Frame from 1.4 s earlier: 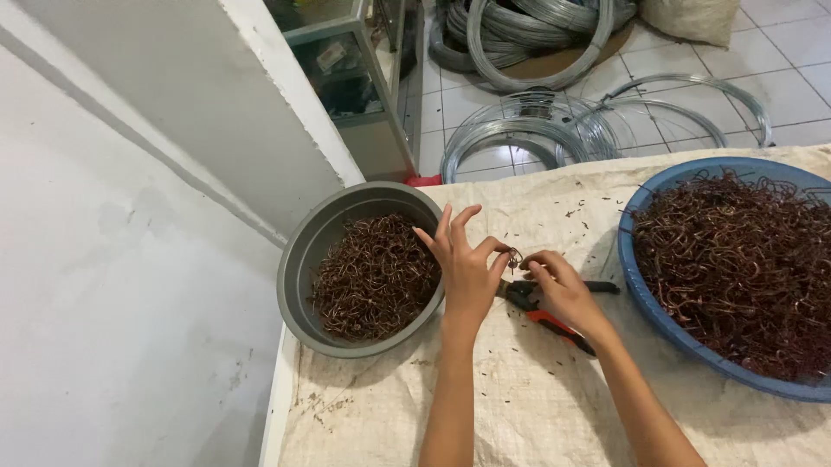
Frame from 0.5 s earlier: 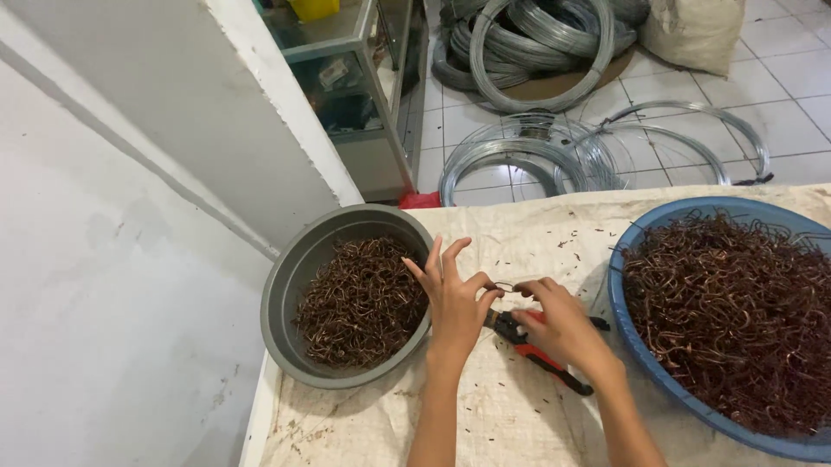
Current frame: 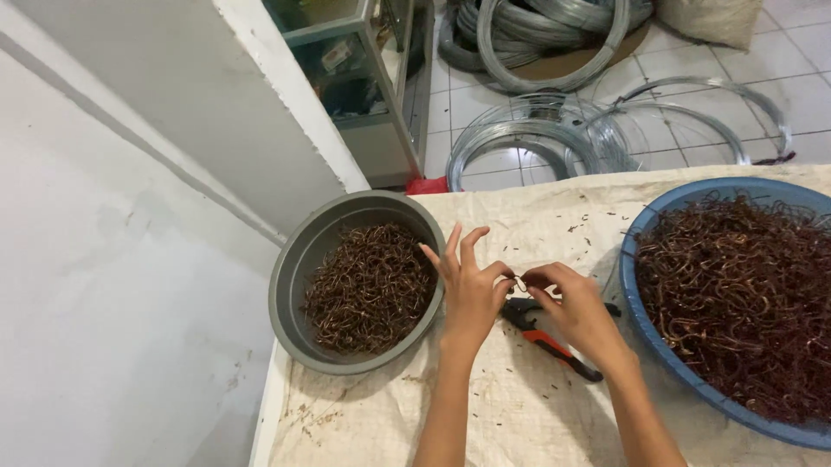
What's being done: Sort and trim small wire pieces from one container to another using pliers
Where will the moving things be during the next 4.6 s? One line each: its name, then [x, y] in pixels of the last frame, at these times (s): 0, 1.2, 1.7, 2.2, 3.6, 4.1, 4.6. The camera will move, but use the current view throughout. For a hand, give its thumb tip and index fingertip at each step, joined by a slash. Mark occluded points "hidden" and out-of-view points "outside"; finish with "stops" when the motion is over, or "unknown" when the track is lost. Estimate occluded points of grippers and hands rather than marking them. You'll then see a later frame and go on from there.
left hand: [517, 284]/[507, 277] [520, 277]/[510, 276] [516, 279]/[504, 280] [524, 286]/[507, 283] [531, 269]/[521, 272] [506, 262]/[500, 267] [508, 263]/[502, 267]
right hand: [526, 292]/[521, 276] [517, 296]/[516, 285] [517, 302]/[520, 297] [515, 307]/[521, 317] [535, 285]/[539, 302] [543, 339]/[557, 298] [547, 345]/[550, 291]

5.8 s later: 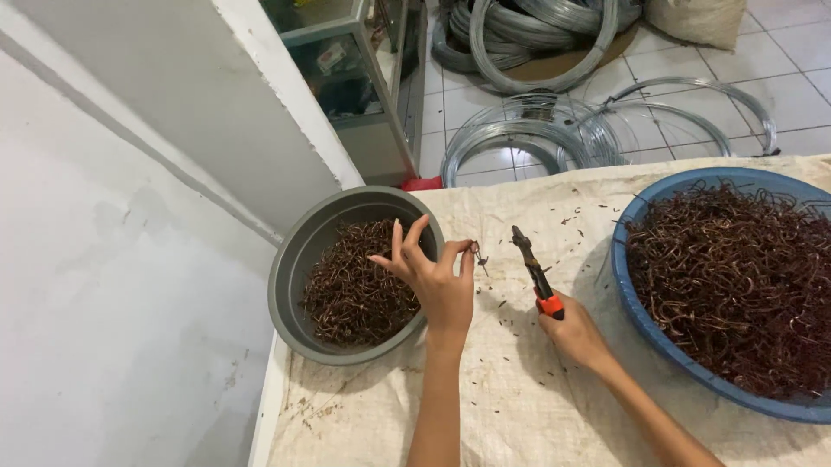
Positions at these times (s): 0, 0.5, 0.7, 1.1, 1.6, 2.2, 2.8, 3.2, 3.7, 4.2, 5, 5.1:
black and orange cutting pliers: [541, 285] [523, 295] [522, 292] [529, 297] [534, 292] [532, 293] [556, 277] [534, 286] stops
small bent copper wire piece: [478, 253] [473, 242] [476, 237] [486, 240] [493, 243] [493, 245] [536, 221] [496, 235] [493, 238] [501, 237] stops
left hand: [470, 243]/[466, 246] [469, 234]/[463, 237] [473, 231]/[466, 232] [485, 230]/[479, 234] [490, 237]/[490, 241] [490, 238]/[492, 243] [510, 236]/[501, 243] [501, 237]/[497, 246] [492, 237]/[486, 248] [499, 236]/[496, 247] stops
right hand: [542, 322]/[543, 320] [529, 328]/[531, 320] [525, 326]/[528, 317] [535, 332]/[538, 323] [539, 334]/[546, 327] [541, 334]/[537, 327] [546, 320]/[548, 318] [538, 325]/[536, 320] [534, 323]/[533, 320] [534, 322]/[532, 288] [535, 320]/[530, 298] [535, 320]/[532, 302]

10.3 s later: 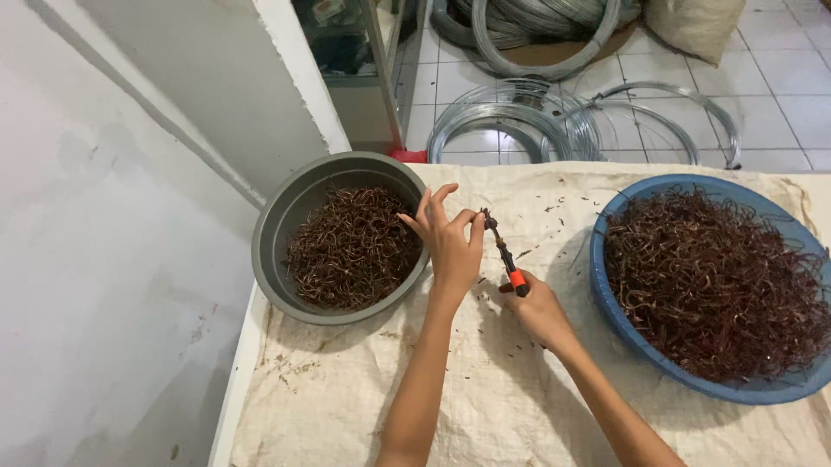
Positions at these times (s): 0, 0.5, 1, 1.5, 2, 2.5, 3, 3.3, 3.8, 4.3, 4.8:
right hand: [504, 301]/[508, 274] [505, 302]/[508, 271] [508, 302]/[508, 275] [507, 303]/[506, 275] [510, 304]/[507, 278] [508, 301]/[507, 280] [509, 305]/[508, 282] [510, 302]/[508, 278] [511, 301]/[510, 282] [514, 297]/[514, 278] [515, 279]/[518, 259]

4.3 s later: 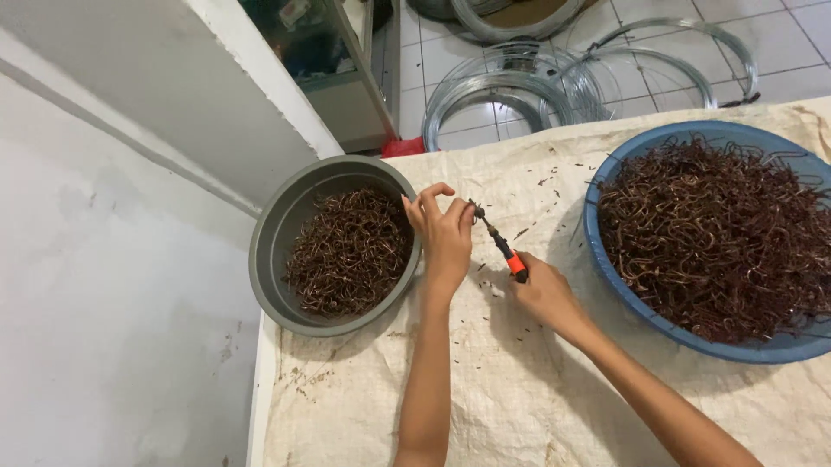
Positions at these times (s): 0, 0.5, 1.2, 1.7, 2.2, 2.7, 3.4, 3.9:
right hand: [512, 284]/[511, 264] [503, 270]/[506, 246] [514, 265]/[513, 251] [512, 267]/[513, 260] [500, 274]/[510, 267] stops

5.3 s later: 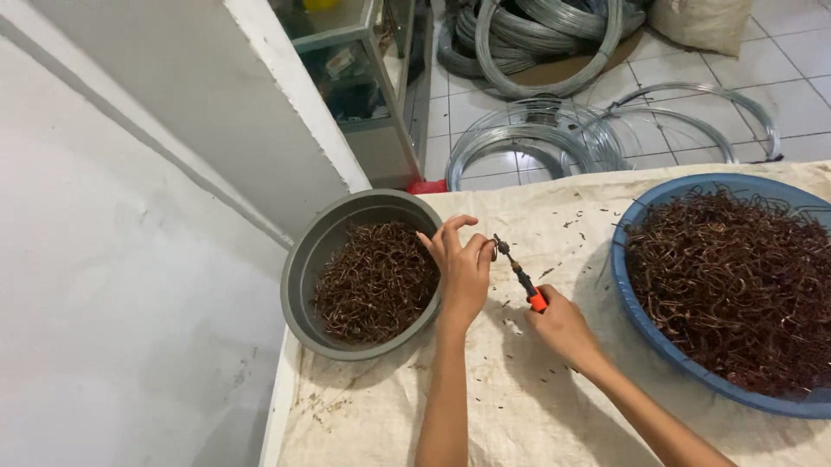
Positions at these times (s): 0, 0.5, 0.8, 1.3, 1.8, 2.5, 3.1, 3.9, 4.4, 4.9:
right hand: [526, 316]/[531, 302] [529, 317]/[534, 303] [529, 314]/[534, 311] [531, 313]/[536, 310] [528, 314]/[534, 313] [526, 320]/[530, 305] [529, 315]/[534, 302] [527, 316]/[531, 310] [529, 314]/[531, 310] [531, 316]/[548, 305]

